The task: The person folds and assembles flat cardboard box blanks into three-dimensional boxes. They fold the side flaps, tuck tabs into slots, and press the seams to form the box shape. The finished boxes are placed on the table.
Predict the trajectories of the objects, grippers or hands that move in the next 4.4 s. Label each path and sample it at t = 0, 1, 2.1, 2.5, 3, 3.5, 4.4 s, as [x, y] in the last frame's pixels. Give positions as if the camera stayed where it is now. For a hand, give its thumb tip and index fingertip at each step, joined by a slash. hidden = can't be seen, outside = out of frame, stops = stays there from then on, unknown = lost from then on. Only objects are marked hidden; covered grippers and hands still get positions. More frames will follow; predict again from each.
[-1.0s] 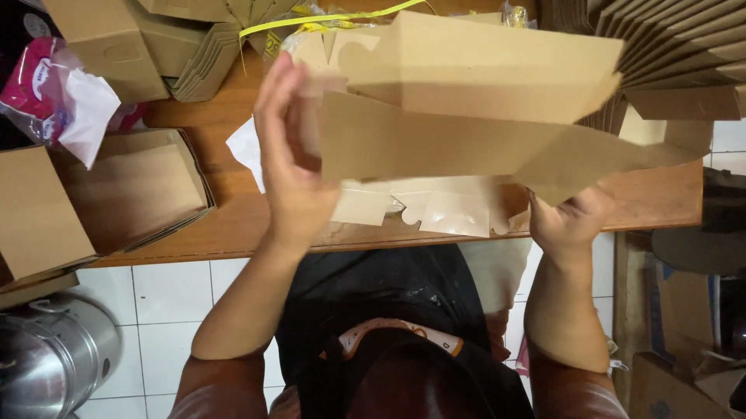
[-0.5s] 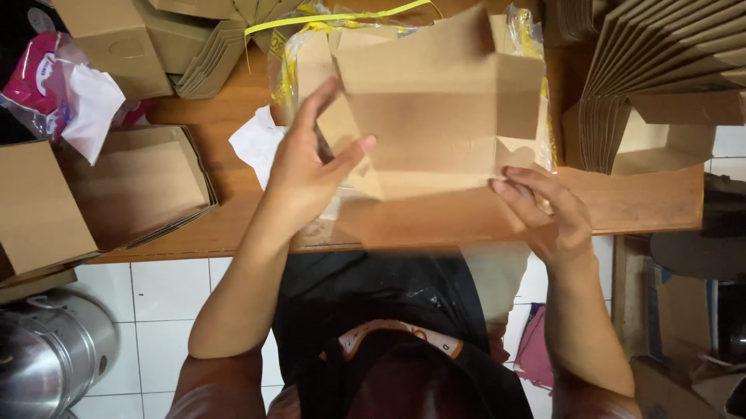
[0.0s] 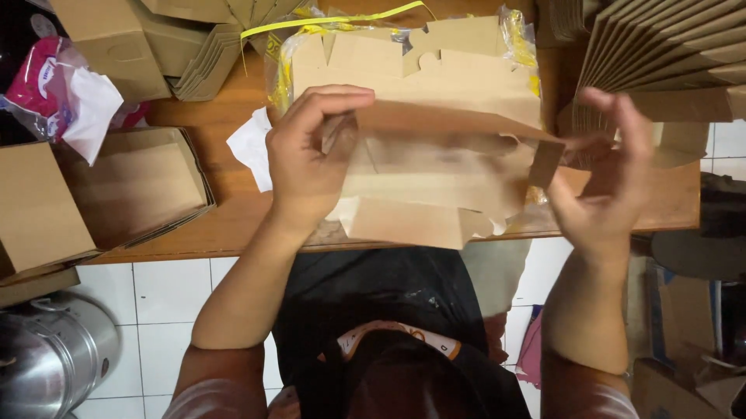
brown cardboard box blank: [434, 169] [454, 166] [424, 151] [430, 148] [428, 152] [429, 138] [421, 144]
left hand: [351, 116]/[367, 100] [345, 143]/[401, 139] [391, 196]/[410, 162] [431, 213]/[427, 178] [420, 218]/[418, 183] [411, 198]/[411, 161] [453, 164]/[452, 165]
right hand: [544, 154]/[621, 97] [542, 159]/[515, 132] [478, 159]/[504, 135] [443, 200]/[437, 174] [440, 214]/[438, 176] [487, 179]/[516, 143] [491, 167]/[533, 112]

